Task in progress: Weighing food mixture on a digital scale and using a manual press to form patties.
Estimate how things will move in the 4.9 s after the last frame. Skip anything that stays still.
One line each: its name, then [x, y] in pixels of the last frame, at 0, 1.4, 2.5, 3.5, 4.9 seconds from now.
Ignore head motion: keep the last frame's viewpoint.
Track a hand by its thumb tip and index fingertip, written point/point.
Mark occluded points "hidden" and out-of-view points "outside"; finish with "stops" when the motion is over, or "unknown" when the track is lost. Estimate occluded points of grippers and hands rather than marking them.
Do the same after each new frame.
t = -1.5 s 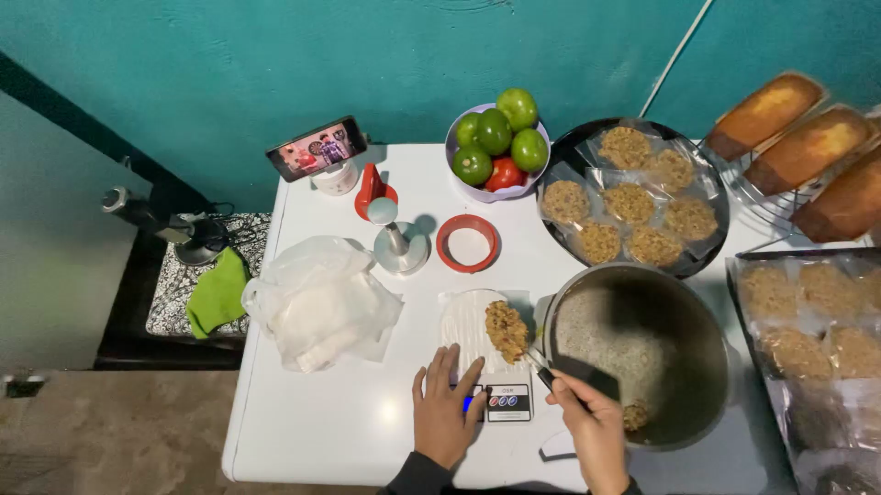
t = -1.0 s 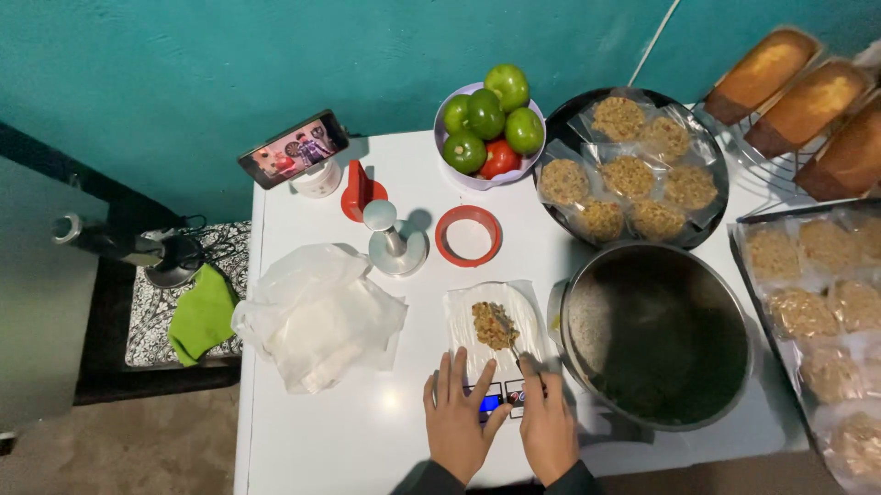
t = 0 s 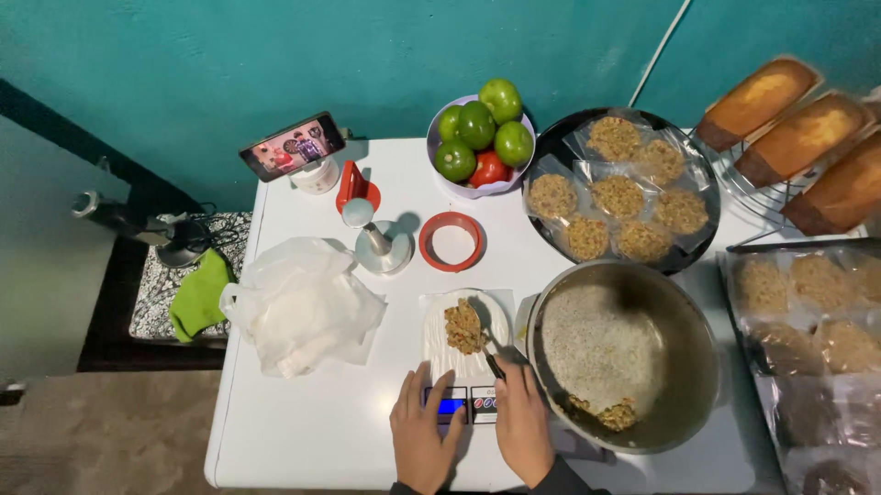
metal spoon with black handle: [490, 353] [620, 402] [589, 444] [630, 409] [484, 372]
large metal pot: [624, 356] [638, 368] [681, 394] [626, 369] [628, 364]
left hand: [460, 411]/[447, 373] [520, 344]/[539, 337] [579, 364]/[592, 339] [512, 329]/[537, 326] [427, 349]/[420, 356]
right hand: [501, 384]/[499, 359] [649, 417]/[618, 397] [615, 473]/[606, 455] [659, 439]/[648, 418] [487, 405]/[494, 388]

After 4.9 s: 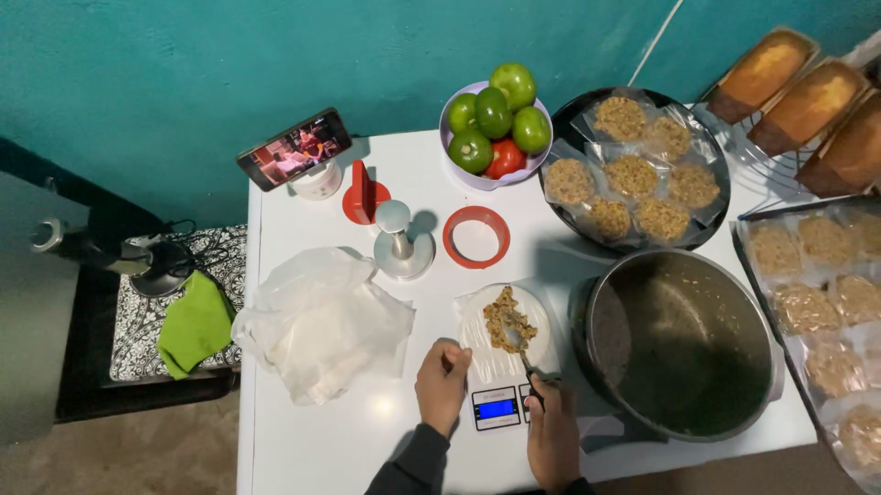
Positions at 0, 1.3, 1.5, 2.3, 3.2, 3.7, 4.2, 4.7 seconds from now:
metal spoon with black handle: [527, 367] [544, 325] [540, 322] [562, 360] [707, 381] [711, 403] [710, 421] [691, 338]
left hand: [468, 352]/[460, 360] [474, 314]/[472, 278] [475, 316]/[472, 274] [468, 315]/[467, 277] [562, 438]/[566, 405] [566, 446]/[573, 418] [559, 445]/[569, 417] [533, 439]/[547, 413]
right hand: [536, 402]/[540, 382] [561, 355]/[553, 330] [557, 346]/[549, 323] [585, 394]/[582, 374] [747, 405]/[722, 390] [751, 425]/[723, 405] [737, 430]/[724, 414] [725, 363]/[713, 360]

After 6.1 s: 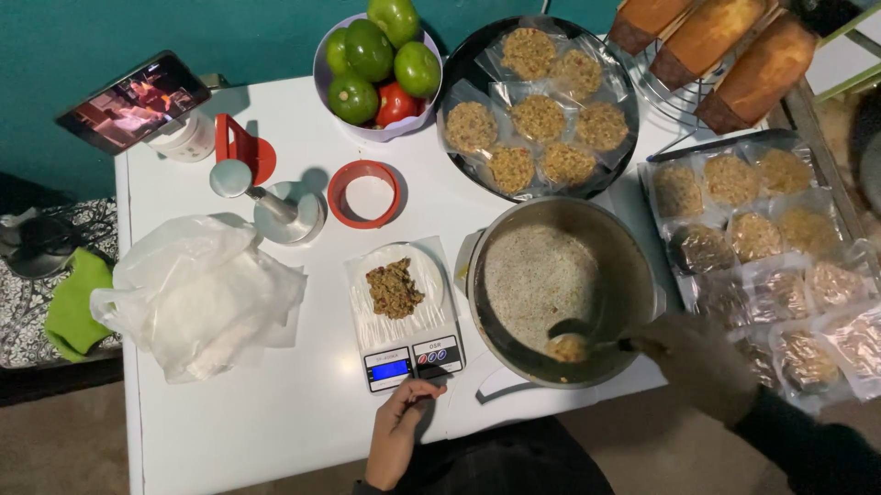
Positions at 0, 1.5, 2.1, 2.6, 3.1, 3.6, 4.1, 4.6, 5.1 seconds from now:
metal spoon with black handle: [606, 346] [510, 334] [449, 315] [461, 315] [453, 308] [452, 310] [456, 316] [429, 336] [426, 332]
left hand: [419, 409]/[433, 394] [428, 427]/[435, 382] [418, 353]/[417, 288] [419, 341]/[406, 285] [397, 361]/[385, 301] [416, 343]/[419, 279] [386, 323]/[376, 275] [346, 316]/[378, 287] [344, 336]/[379, 308]
right hand: [634, 343]/[629, 336] [525, 365]/[521, 349] [458, 329]/[458, 319] [465, 324]/[473, 316] [492, 348]/[462, 306] [475, 345]/[459, 308] [485, 341]/[479, 324] [455, 370]/[446, 349] [452, 371]/[443, 344]

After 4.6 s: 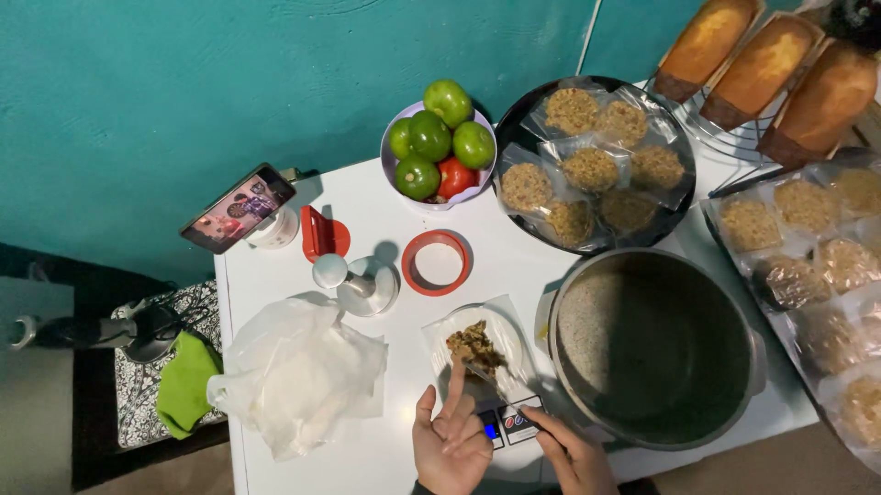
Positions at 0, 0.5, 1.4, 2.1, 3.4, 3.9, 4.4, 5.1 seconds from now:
metal spoon with black handle: [507, 397] [506, 396] hidden [683, 358] [614, 346] stops
clear plastic sheet: [612, 460] [612, 460] [612, 460] [612, 460] outside [459, 425] [467, 362] [475, 352]
left hand: [431, 386]/[458, 355] [430, 406]/[459, 375] [394, 436]/[429, 402] [403, 468]/[435, 426] outside/[446, 432] [445, 447]/[401, 343] [448, 349]/[407, 311] [447, 344]/[402, 315]
right hand: [541, 435]/[529, 413] [543, 438]/[529, 410] [762, 389]/[758, 367] [724, 444]/[739, 420] [457, 486]/[462, 403] [502, 415]/[500, 362] [509, 350]/[516, 313] [454, 379]/[458, 330]

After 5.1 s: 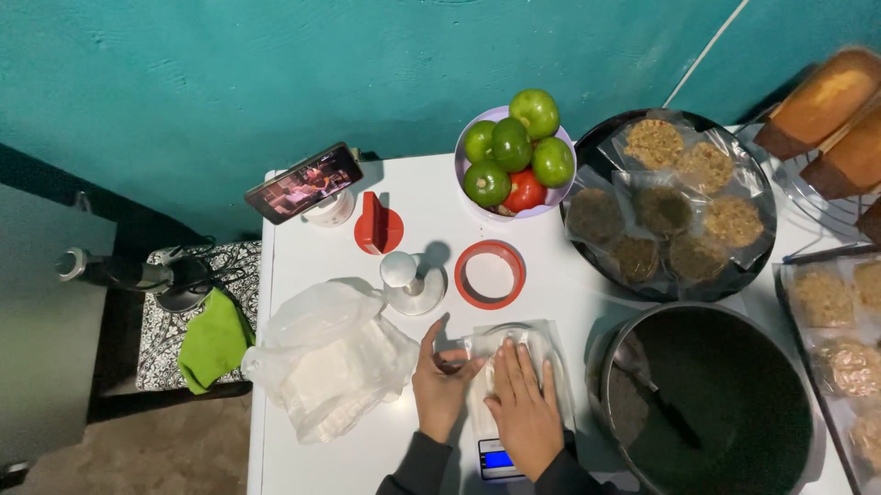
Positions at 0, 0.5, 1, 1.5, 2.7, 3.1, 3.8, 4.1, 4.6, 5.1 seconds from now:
metal patty press: [410, 283] [410, 283] [410, 283] [451, 270] [517, 362] [511, 361] [507, 363] [508, 363] [504, 364] [463, 365]
clear plastic sheet: [516, 378] [510, 376] [466, 397] stops
left hand: [484, 362]/[441, 322] [475, 364]/[440, 325] [433, 370]/[391, 339] [387, 391]/[345, 362] [473, 385]/[423, 344] [501, 391]/[465, 315] [541, 371]/[541, 337] [540, 367]/[544, 340] [541, 365]/[543, 333] [469, 363]/[460, 324]
right hand: [486, 400]/[500, 351] [481, 409]/[508, 353] [408, 321]/[401, 262] [472, 276]/[471, 267] [532, 381]/[526, 375] [531, 397]/[524, 375] [472, 357]/[460, 320] [471, 360]/[460, 325] [474, 359]/[462, 324] outside/[754, 305]

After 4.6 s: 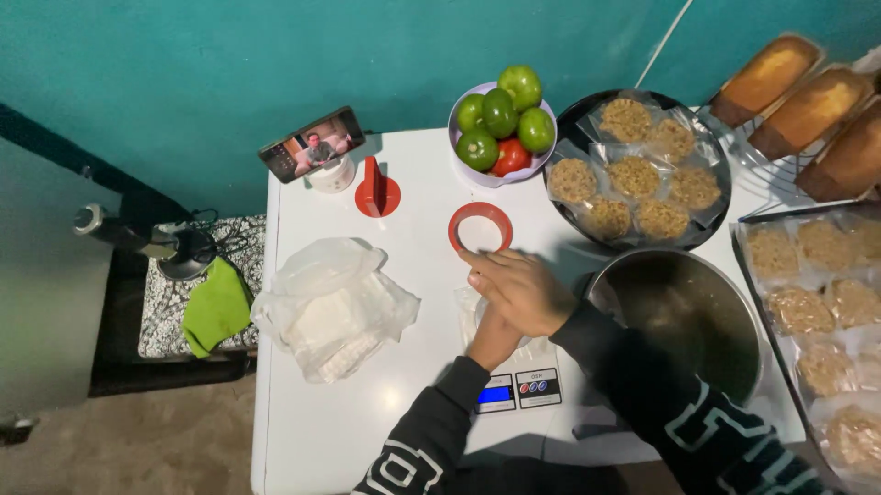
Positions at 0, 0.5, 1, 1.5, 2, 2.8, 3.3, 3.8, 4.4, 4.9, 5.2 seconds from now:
metal patty press: [498, 308] [465, 306] [398, 252] [422, 243] stops
portion of grain mixture (patty): [508, 323] [508, 323] [508, 323] [508, 323] [508, 323] [505, 325] [502, 332] [499, 341] [551, 270] [606, 148] [592, 148]
clear plastic sheet: [505, 328] [505, 328] [505, 328] [505, 328] [505, 328] [504, 329] [501, 336] [499, 343] [550, 275] [607, 151] [593, 149]
clear plastic sheet: [475, 323] [475, 323] [475, 323] [475, 323] [475, 323] [523, 326] [520, 333] [515, 337] [629, 243] [671, 112] [650, 106]
left hand: [531, 308]/[533, 283] [470, 293]/[462, 262] [401, 238]/[387, 212] [436, 238]/[429, 214] [461, 314]/[445, 298] [465, 318]/[454, 297] [459, 325]/[451, 301] [460, 322]/[449, 301] [505, 255]/[487, 232] [593, 106]/[598, 80] [587, 100]/[592, 87]
right hand: [474, 283]/[464, 257] [802, 292]/[693, 205] [772, 364]/[739, 331] [589, 413]/[580, 402] [553, 361]/[564, 355] [546, 337]/[553, 343] [541, 347]/[547, 354] [539, 353]/[538, 357] [607, 282]/[605, 281] [630, 179]/[629, 181] [609, 172]/[612, 176]

